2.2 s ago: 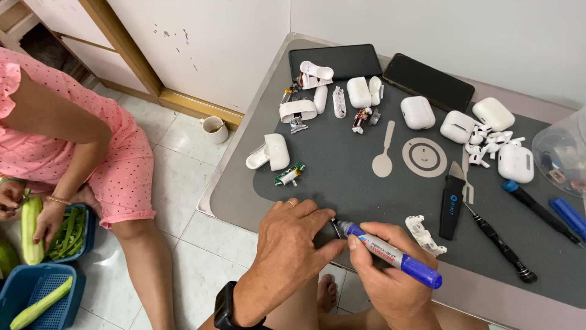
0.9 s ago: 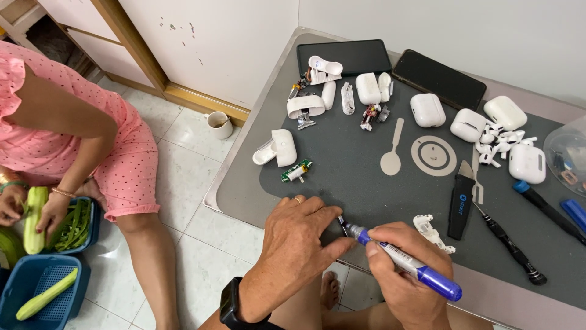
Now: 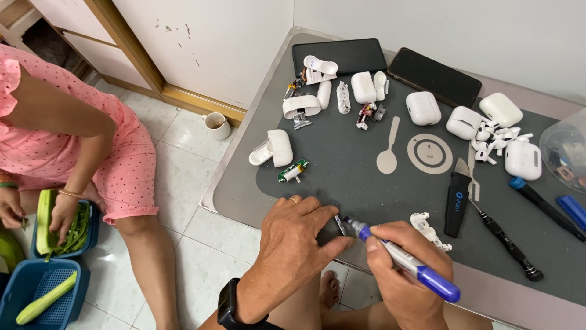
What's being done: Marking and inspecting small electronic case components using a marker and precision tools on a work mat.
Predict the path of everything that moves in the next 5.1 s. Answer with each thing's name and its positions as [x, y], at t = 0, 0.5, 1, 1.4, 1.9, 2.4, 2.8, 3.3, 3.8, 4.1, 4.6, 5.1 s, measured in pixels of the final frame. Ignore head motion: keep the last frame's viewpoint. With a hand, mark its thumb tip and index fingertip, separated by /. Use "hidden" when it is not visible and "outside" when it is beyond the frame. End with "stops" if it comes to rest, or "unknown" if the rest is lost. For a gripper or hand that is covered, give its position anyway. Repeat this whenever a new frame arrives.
blue and silver marker: [403, 259] [399, 263] [399, 257] [401, 261] [402, 261] [443, 250] [431, 253] [443, 253] [425, 252] [414, 258] [412, 258] [406, 262]
small thin metal piece: [340, 225] [340, 224] [341, 224] [341, 225] [341, 224] [347, 231] [361, 230] [365, 235] [351, 225] stops
left hand: [348, 243]/[336, 214] [346, 241]/[336, 214] [350, 241]/[337, 212] [348, 242]/[338, 213] [349, 241]/[337, 212] [352, 245]/[343, 213] [360, 242]/[357, 210] [371, 252]/[357, 212] [356, 239]/[347, 211] stops
right hand: [372, 245]/[376, 232] [365, 248]/[369, 237] [368, 242]/[372, 229] [367, 248]/[372, 234] [370, 247]/[373, 234] [423, 235]/[432, 209] [397, 239]/[411, 215] [408, 237]/[418, 218] [389, 240]/[393, 228] [378, 250]/[379, 237] [380, 245]/[385, 227] [374, 249]/[378, 233]

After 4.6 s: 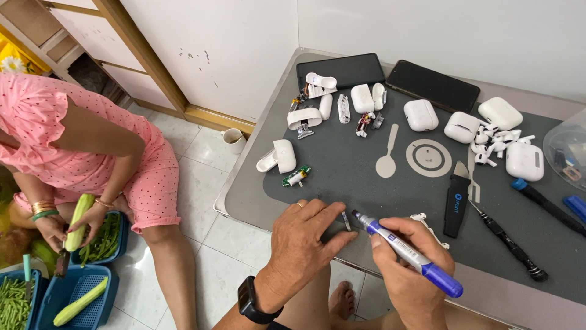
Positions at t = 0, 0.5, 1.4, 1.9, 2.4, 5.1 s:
blue and silver marker: [408, 254] [401, 257] [394, 255] [397, 253] [408, 309] hidden
small thin metal piece: [346, 221] [345, 220] [345, 220] [344, 221] [334, 192] hidden
left hand: [352, 235]/[343, 209] [352, 236]/[342, 209] [351, 235]/[341, 208] [351, 235]/[340, 209] [324, 254]/[327, 246] [307, 161]/[305, 155]
right hand: [378, 242]/[382, 225] [372, 246]/[374, 230] [366, 244]/[373, 229] [370, 240]/[376, 228] [411, 316]/[410, 297] unknown

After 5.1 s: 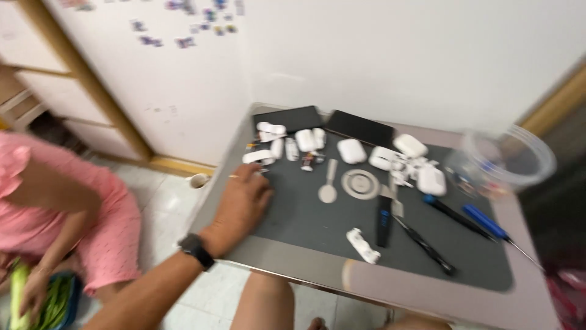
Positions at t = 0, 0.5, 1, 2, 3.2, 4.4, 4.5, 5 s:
white earbud case with open lid: hidden [266, 151] [256, 166] stops
white plastic inner frame: [363, 246] [363, 246] [363, 246] [276, 183] [270, 188] [273, 188] stops
hollow white case shell: [258, 157] [280, 154] stops
left hand: [268, 194]/[266, 190] [271, 167]/[273, 161] [322, 231]/[323, 218] [277, 192]/[281, 184] [359, 184]/[351, 189] [264, 203]/[263, 192] stops

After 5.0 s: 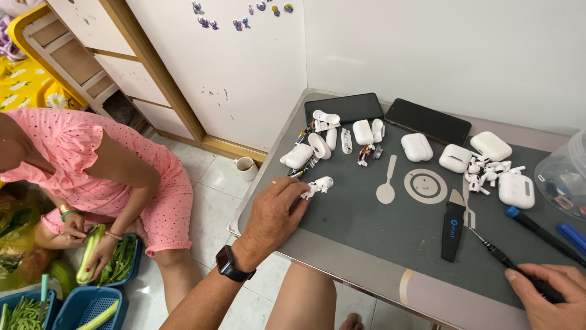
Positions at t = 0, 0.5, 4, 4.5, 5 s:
white plastic inner frame: [318, 187] [314, 184] [301, 184] stops
white earbud case body: [417, 148] [417, 148] [449, 223] [398, 260] [393, 242]
left hand: [306, 201]/[308, 189] [300, 196]/[305, 188] [443, 248]/[470, 194] [399, 270]/[408, 244] [386, 233]/[398, 219]
right hand: [514, 278]/[529, 273] [514, 278]/[527, 274] outside [408, 265]/[409, 237] [421, 252]/[417, 226]

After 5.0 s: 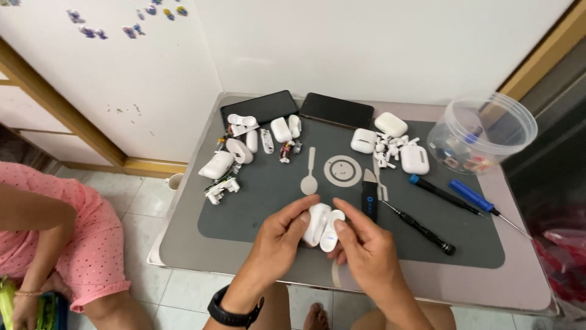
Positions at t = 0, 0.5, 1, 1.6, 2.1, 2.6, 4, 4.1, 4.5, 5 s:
white earbud case body: [317, 225] [274, 218] [279, 220] [278, 218] [282, 219] [290, 221] [279, 219] [271, 219] [258, 236] [264, 240]
white earbud case lid: [332, 230] [287, 221] [292, 221] [300, 217] [302, 209] [307, 212] [312, 216] stops
black-handled pry knife: [369, 195] [369, 195] [369, 195] [375, 204] [318, 241] [315, 242] [348, 222] [363, 218] [370, 219] [370, 214]
left hand: [306, 218]/[317, 203] [282, 214]/[278, 190] [269, 201]/[280, 193] [265, 196]/[284, 190] [274, 200]/[287, 190] [287, 206]/[291, 195] [267, 197]/[282, 193] [258, 192]/[281, 194] [251, 203]/[276, 211] [257, 215]/[276, 213]
right hand: [338, 228]/[334, 205] [424, 224]/[430, 206] [407, 222]/[415, 203] [370, 228]/[376, 211] [318, 252]/[316, 234] [312, 255]/[313, 268] [342, 228]/[352, 234] [357, 226]/[369, 214] [374, 224]/[376, 209] [375, 223]/[378, 210]

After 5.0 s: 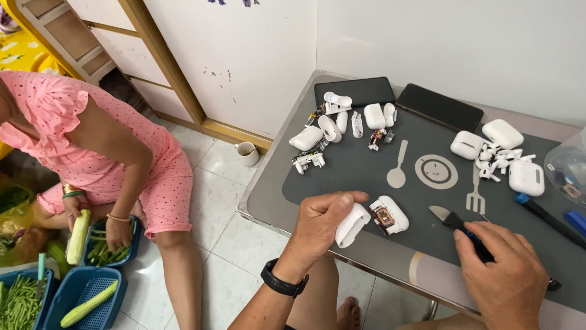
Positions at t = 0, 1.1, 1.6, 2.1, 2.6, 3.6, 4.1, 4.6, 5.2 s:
white earbud case body: [353, 225] [340, 217] [339, 217] [324, 200] stops
white case insert with copper coil: [387, 216] [387, 216] [387, 216] [387, 216] [393, 232] [406, 222] [397, 249] [399, 227] [405, 225]
white earbud case lid: [396, 212] [396, 212] [396, 212] [396, 212] [388, 226] [385, 214] [379, 244] [376, 208] [375, 208]
black-handled pry knife: [462, 229] [463, 236] [466, 233] [478, 235] [499, 247] stops
left hand: [349, 198]/[364, 201] [338, 184]/[357, 200] [335, 190]/[342, 198] [398, 243]/[400, 195] [405, 260]/[411, 203] [393, 234]/[396, 206] [389, 236]/[402, 232] [392, 229]/[387, 204] [381, 218]/[379, 195]
right hand: [467, 240]/[474, 227] [465, 248]/[472, 233] [463, 243]/[471, 229] [470, 239]/[479, 228] [411, 239]/[396, 213] [404, 235]/[416, 216] [410, 241]/[410, 224] [410, 225]/[415, 214] [409, 234]/[417, 205]

